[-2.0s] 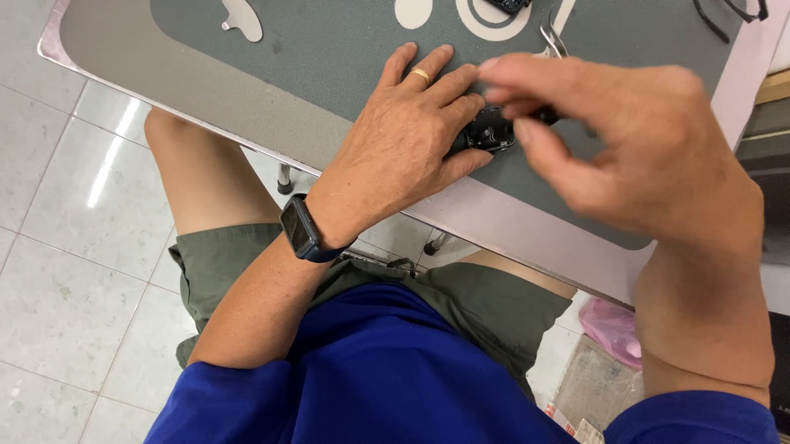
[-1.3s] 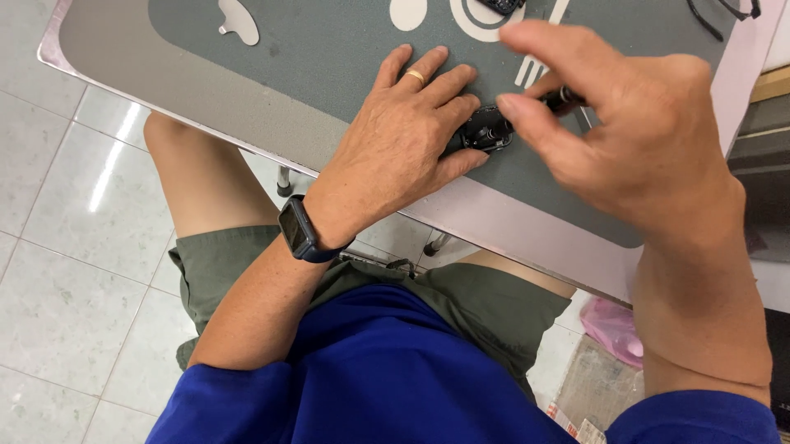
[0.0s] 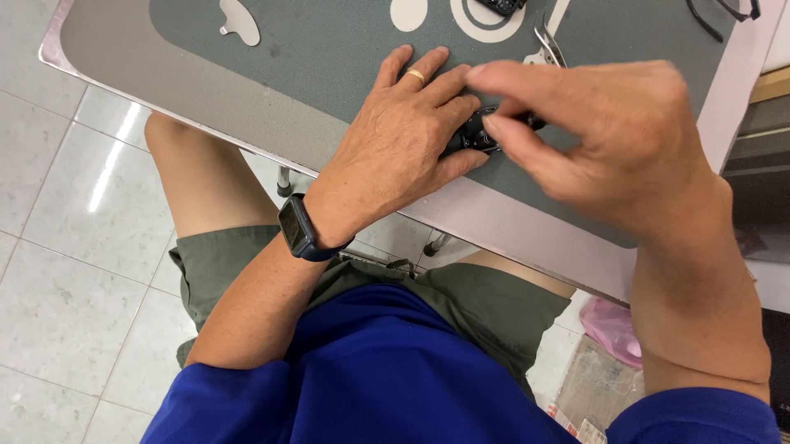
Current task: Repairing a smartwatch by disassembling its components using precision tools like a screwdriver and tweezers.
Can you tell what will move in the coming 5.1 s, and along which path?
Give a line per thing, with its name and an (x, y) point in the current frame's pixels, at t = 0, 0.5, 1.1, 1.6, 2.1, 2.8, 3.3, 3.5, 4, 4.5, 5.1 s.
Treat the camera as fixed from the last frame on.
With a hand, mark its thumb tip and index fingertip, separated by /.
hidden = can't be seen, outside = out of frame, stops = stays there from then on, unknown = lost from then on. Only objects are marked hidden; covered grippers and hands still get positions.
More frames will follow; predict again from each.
black precision screwdriver: (531, 120) (536, 115) (539, 110) (550, 99) (555, 94) (543, 105) (537, 115) (541, 109) (536, 118) (530, 118) (530, 119)
left hand: (481, 157)/(467, 115) (482, 157)/(465, 118) (481, 155)/(491, 79) (485, 160)/(476, 108) (478, 160)/(512, 62) (484, 158)/(471, 111) (485, 156)/(471, 111) (485, 156)/(470, 112) (483, 156)/(468, 114) stops
right hand: (509, 96)/(482, 82) (520, 87)/(484, 72) (527, 101)/(493, 42) (546, 108)/(509, 31) (539, 105)/(524, 23) (525, 103)/(494, 47) (516, 97)/(488, 75) (528, 107)/(491, 59) (496, 99)/(489, 76) (523, 116)/(481, 68) (506, 103)/(477, 74)

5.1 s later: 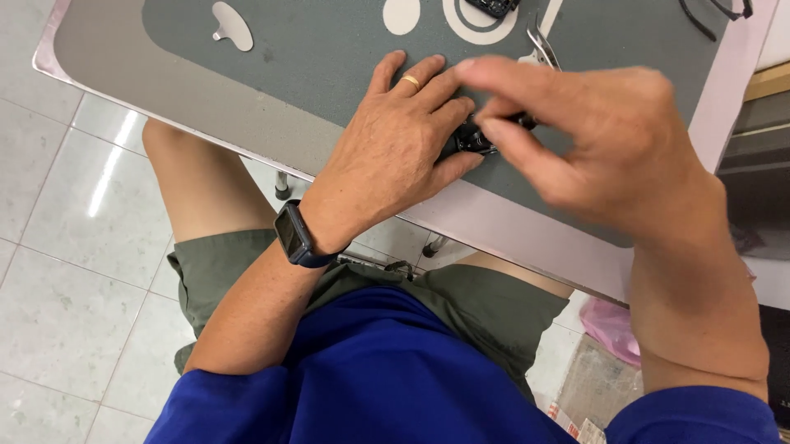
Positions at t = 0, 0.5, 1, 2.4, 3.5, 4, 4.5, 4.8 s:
black precision screwdriver: (522, 121) (541, 108) (522, 125) (518, 123) (554, 91) (542, 96) (531, 100) (514, 105)
black open smartwatch case: (473, 136) (479, 133) (478, 134) (475, 132) (502, 123) (456, 140) (448, 139) (446, 142)
left hand: (477, 155)/(458, 119) (477, 159)/(461, 116) (477, 158)/(470, 104) (476, 157)/(461, 116) (475, 159)/(481, 92) (470, 168)/(487, 99) (455, 169)/(464, 112) (462, 169)/(450, 115)
right hand: (498, 106)/(469, 77) (506, 87)/(496, 62) (518, 126)/(470, 89) (503, 105)/(467, 66) (499, 64)/(473, 23) (490, 73)/(476, 29) (521, 91)/(495, 42) (515, 104)/(470, 46)

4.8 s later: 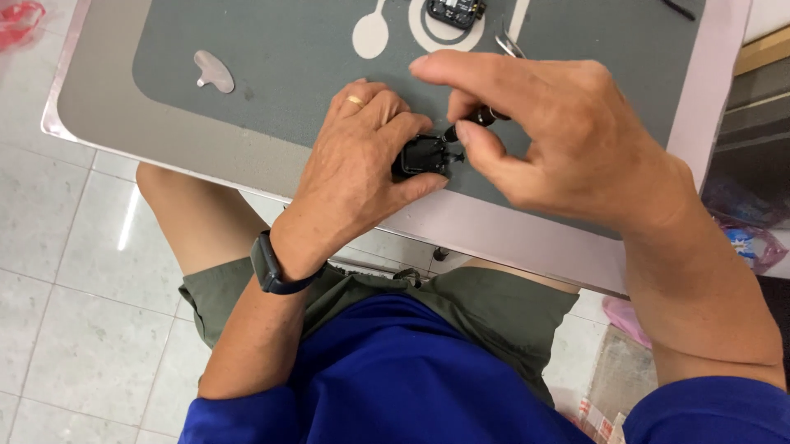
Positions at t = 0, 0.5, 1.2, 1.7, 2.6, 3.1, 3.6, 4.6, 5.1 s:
black precision screwdriver: (476, 118) (472, 113) (480, 110) (493, 98) (492, 88) (500, 93) (494, 90) (497, 101) (495, 108)
black open smartwatch case: (425, 155) (422, 157) (428, 157) (431, 155) (437, 147) (445, 143) (439, 148) stops
left hand: (444, 179)/(426, 130) (440, 186)/(431, 131) (445, 186)/(438, 136) (446, 179)/(441, 135) (438, 172)/(461, 144) (438, 165)/(461, 149) (429, 174)/(445, 95) (432, 176)/(433, 167) (430, 173)/(429, 148)
right hand: (480, 116)/(424, 71) (464, 98)/(416, 62) (482, 103)/(421, 55) (462, 72)/(447, 46) (473, 75)/(444, 18) (499, 81)/(452, 32) (485, 75)/(442, 29) (471, 84)/(451, 44) (468, 89)/(451, 55)

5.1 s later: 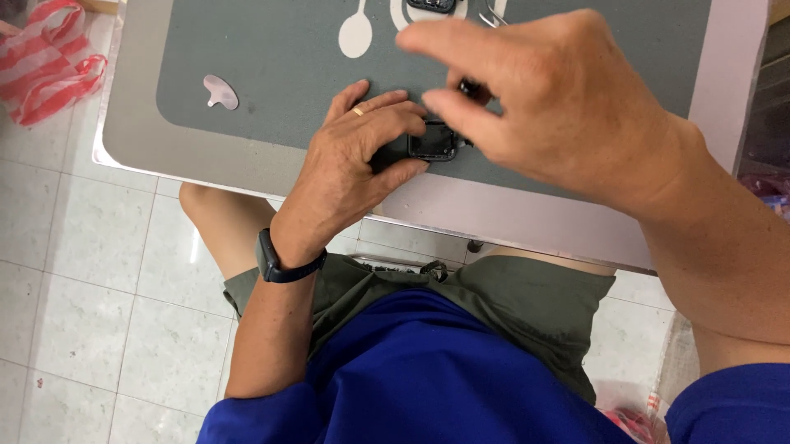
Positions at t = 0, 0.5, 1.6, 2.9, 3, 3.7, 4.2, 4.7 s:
black precision screwdriver: (469, 90) (467, 84) (464, 90) (468, 84) (475, 74) (482, 67) (473, 71) (478, 67)
left hand: (426, 163)/(419, 138) (426, 160)/(420, 156) (429, 159)/(426, 141) (428, 159)/(429, 155) stops
right hand: (441, 75)/(414, 44) (423, 69)/(422, 37) (479, 85)/(397, 54) (445, 82)/(403, 40) (458, 54)/(416, 30) (475, 48)/(419, 17) (461, 69)/(405, 8) (498, 73)/outside

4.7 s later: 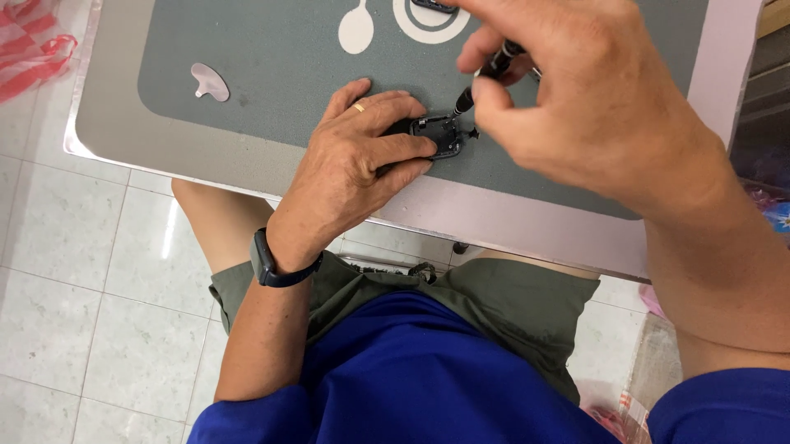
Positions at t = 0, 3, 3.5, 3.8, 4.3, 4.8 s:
black precision screwdriver: (491, 70) (784, 359) (508, 149) stops
black open smartwatch case: (436, 137) (441, 147) (428, 152) stops
left hand: (429, 158)/(434, 152) (443, 182)/(445, 110) (424, 178)/(440, 105) (425, 174)/(429, 99) stops
right hand: (511, 77)/outside (700, 327)/(645, 304) (504, 117)/(512, 72) (509, 110)/(515, 65) (501, 116)/(506, 75) (501, 118)/(505, 82)

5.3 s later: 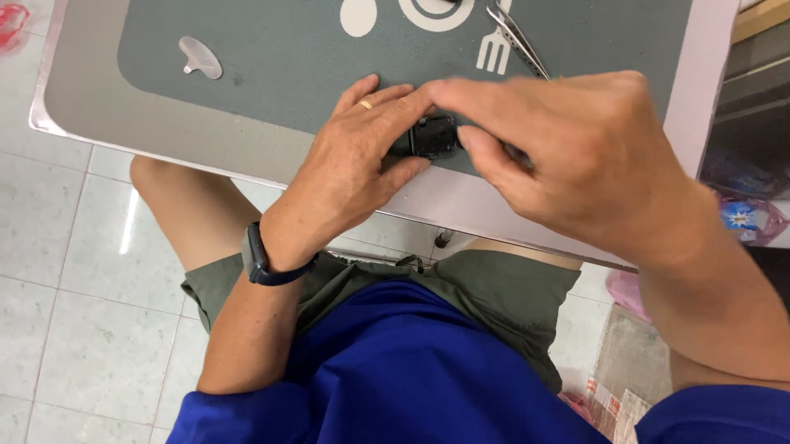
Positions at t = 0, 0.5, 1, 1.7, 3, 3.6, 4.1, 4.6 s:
black precision screwdriver: (518, 155) (433, 64) (439, 45) (441, 45) (436, 48) (456, 40) (454, 43) (448, 55)
black open smartwatch case: (433, 137) (398, 105) (398, 99) (395, 97) (401, 98) (410, 105) stops
left hand: (421, 164)/(435, 91) (385, 138)/(391, 41) (390, 129)/(394, 40) (386, 130)/(389, 47) (395, 127)/(393, 99) (406, 118)/(395, 111) (405, 123)/(391, 113) (402, 101)/(402, 108)
right hand: (481, 108)/(441, 102) (427, 57)/(377, 30) (398, 38)/(451, 55) (401, 39)/(470, 61) (445, 27)/(492, 61) (455, 12)/(458, 16) (511, 16)/(521, 75) (474, 30)/(470, 50)

